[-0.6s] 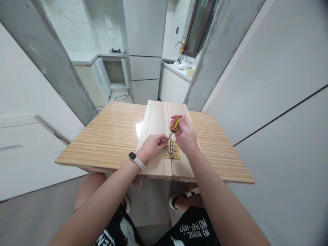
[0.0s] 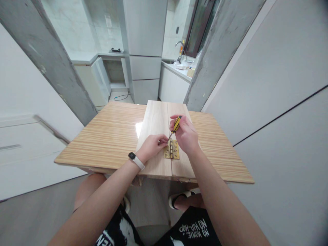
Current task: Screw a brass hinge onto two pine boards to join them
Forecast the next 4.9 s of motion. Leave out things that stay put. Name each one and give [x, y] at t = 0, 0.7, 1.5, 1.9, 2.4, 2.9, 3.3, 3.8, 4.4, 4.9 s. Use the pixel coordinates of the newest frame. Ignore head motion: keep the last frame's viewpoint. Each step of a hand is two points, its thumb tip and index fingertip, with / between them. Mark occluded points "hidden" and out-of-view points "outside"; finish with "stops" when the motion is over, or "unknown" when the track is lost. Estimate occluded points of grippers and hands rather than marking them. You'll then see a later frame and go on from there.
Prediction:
left hand: [167, 145]/[169, 143] [167, 145]/[169, 143] [167, 145]/[170, 143] [162, 140]/[168, 136] [176, 132]/[172, 131] [176, 131]/[172, 131] [176, 132]/[172, 132] [175, 132]/[174, 132] [175, 132]/[173, 132] [176, 132]/[173, 128]
right hand: [182, 116]/[172, 119] [169, 120]/[173, 117] [172, 118]/[167, 117] [173, 117]/[170, 117] [170, 117]/[175, 121] [172, 121]/[168, 118] [169, 122]/[172, 121] [173, 123]/[169, 118] stops

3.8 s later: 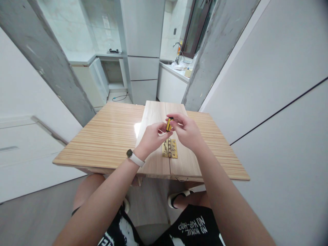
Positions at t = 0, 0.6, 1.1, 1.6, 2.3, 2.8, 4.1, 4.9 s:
right hand: [170, 122]/[166, 118] [169, 123]/[169, 117] [170, 122]/[168, 120] [171, 124]/[168, 118] [169, 122]/[175, 127] [172, 123]/[171, 123] [167, 121]/[174, 126] [171, 122]/[175, 127]

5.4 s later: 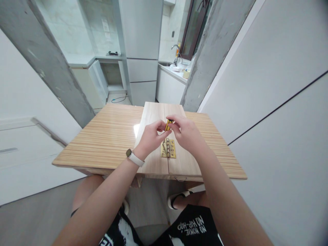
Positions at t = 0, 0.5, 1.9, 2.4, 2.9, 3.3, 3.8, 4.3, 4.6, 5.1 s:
right hand: [172, 125]/[165, 121] [167, 122]/[175, 128] [164, 120]/[169, 124] [168, 122]/[168, 124] [167, 118]/[172, 125] [169, 122]/[164, 120] [167, 121]/[169, 124] [168, 120]/[166, 119] [169, 123]/[164, 121] [166, 121]/[169, 124]

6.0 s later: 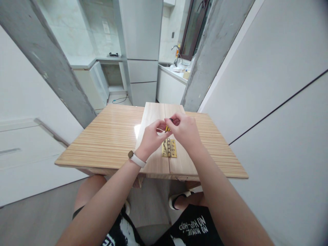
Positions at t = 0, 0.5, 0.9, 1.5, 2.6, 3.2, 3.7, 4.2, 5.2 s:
right hand: [167, 119]/[169, 124] [165, 121]/[166, 120] [168, 124]/[169, 123] [166, 122]/[169, 123] [167, 119]/[171, 124] [168, 122]/[168, 123] [167, 120]/[172, 125] [169, 122]/[166, 122] [171, 122]/[164, 120]

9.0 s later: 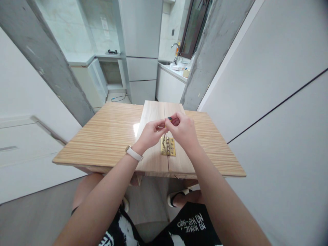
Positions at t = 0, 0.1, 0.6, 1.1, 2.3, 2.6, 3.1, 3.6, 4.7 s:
yellow and black screwdriver: [167, 127] [166, 127] [167, 128] [166, 127] [165, 126] [164, 127] [166, 127] [166, 127] [199, 154]
left hand: [172, 128]/[173, 125] [171, 128]/[173, 126] [169, 129]/[169, 125] [169, 128]/[169, 126] [168, 129]/[171, 126] [169, 127]/[168, 128] [169, 128]/[173, 124] [168, 129]/[172, 126] [153, 148]/[150, 138]
right hand: [167, 120]/[170, 123] [166, 121]/[167, 122] [167, 122]/[167, 122] [165, 121]/[167, 124] [166, 120]/[165, 120] [165, 120]/[163, 121] [165, 119]/[166, 121] [165, 119]/[167, 122] [189, 152]/[199, 157]

